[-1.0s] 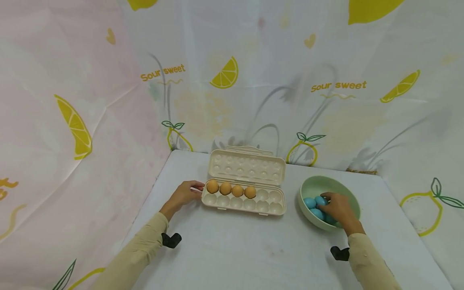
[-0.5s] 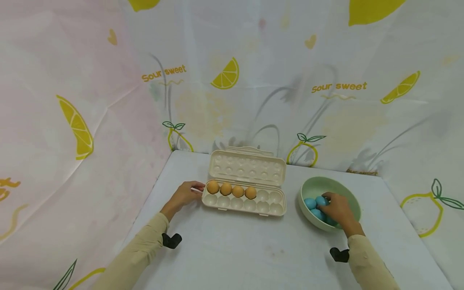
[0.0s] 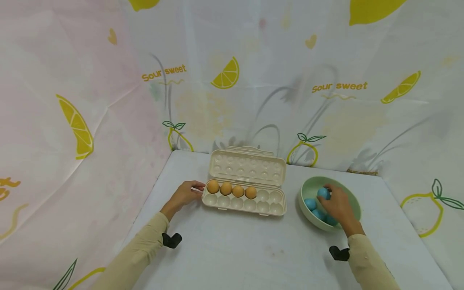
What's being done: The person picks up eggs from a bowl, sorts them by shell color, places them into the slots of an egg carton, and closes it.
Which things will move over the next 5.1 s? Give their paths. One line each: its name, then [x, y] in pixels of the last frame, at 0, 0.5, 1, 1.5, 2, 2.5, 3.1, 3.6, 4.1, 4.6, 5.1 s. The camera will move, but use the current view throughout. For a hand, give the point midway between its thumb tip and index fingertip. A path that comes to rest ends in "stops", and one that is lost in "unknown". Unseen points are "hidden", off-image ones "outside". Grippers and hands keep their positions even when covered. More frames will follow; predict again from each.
blue egg: [323, 194] [309, 183] [277, 179] [244, 185] [221, 192] [214, 194] [212, 196] stops
right hand: [318, 192] [302, 182] [269, 180] [237, 186] [214, 193] [207, 195] [204, 197] [205, 198] [216, 192] [251, 183] [288, 187]

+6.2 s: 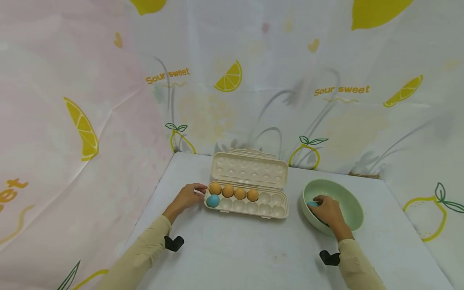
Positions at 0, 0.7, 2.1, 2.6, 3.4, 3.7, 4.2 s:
blue egg: [312, 206] [313, 205] [315, 198] [300, 189] [264, 188] [251, 189] [234, 196]
right hand: [308, 204] [309, 203] [309, 197] [296, 187] [257, 188] [245, 190] [227, 196]

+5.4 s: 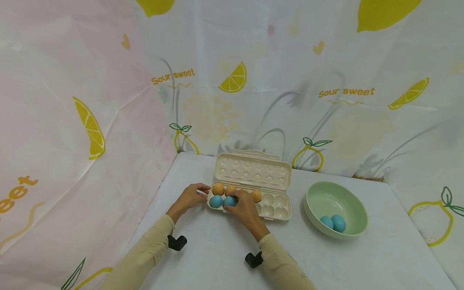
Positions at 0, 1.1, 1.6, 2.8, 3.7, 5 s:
blue egg: [339, 223] [339, 223] [339, 223] [340, 221] [339, 211] [290, 192]
right hand: [222, 202] [280, 191] [318, 199] [338, 220] [334, 212] [284, 193]

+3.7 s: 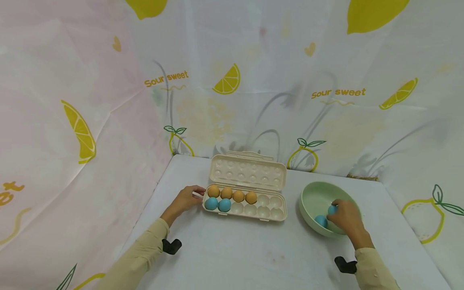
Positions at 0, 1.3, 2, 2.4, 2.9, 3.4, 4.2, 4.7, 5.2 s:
blue egg: [333, 211] [284, 193] [253, 199] [243, 202] [239, 205] stops
right hand: [329, 212] [279, 194] [248, 200] [237, 203] [233, 206] [231, 206] [242, 201] [284, 195] [314, 210]

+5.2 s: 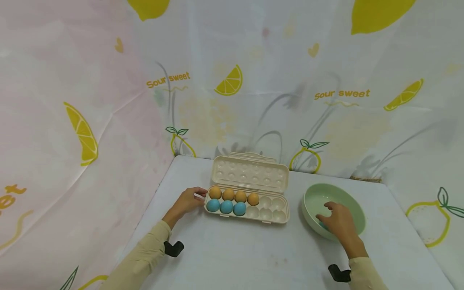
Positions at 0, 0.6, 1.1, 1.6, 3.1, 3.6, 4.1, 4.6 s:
blue egg: [323, 225] [325, 222] [325, 221] [326, 212] [270, 202] [256, 208] [253, 210] [253, 210]
right hand: [317, 212] [320, 221] [321, 220] [320, 212] [264, 201] [250, 208] stops

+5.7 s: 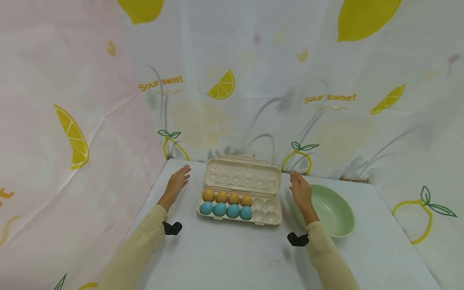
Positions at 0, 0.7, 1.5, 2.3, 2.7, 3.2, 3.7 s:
beige egg carton with hinged lid: [241, 193] [241, 193] [242, 194] [241, 207] stops
left hand: [184, 165] [199, 165] [197, 167] [200, 183] [214, 202] [214, 216] [214, 215]
right hand: [289, 171] [279, 171] [282, 175] [273, 198] [259, 213] [254, 222] [254, 221]

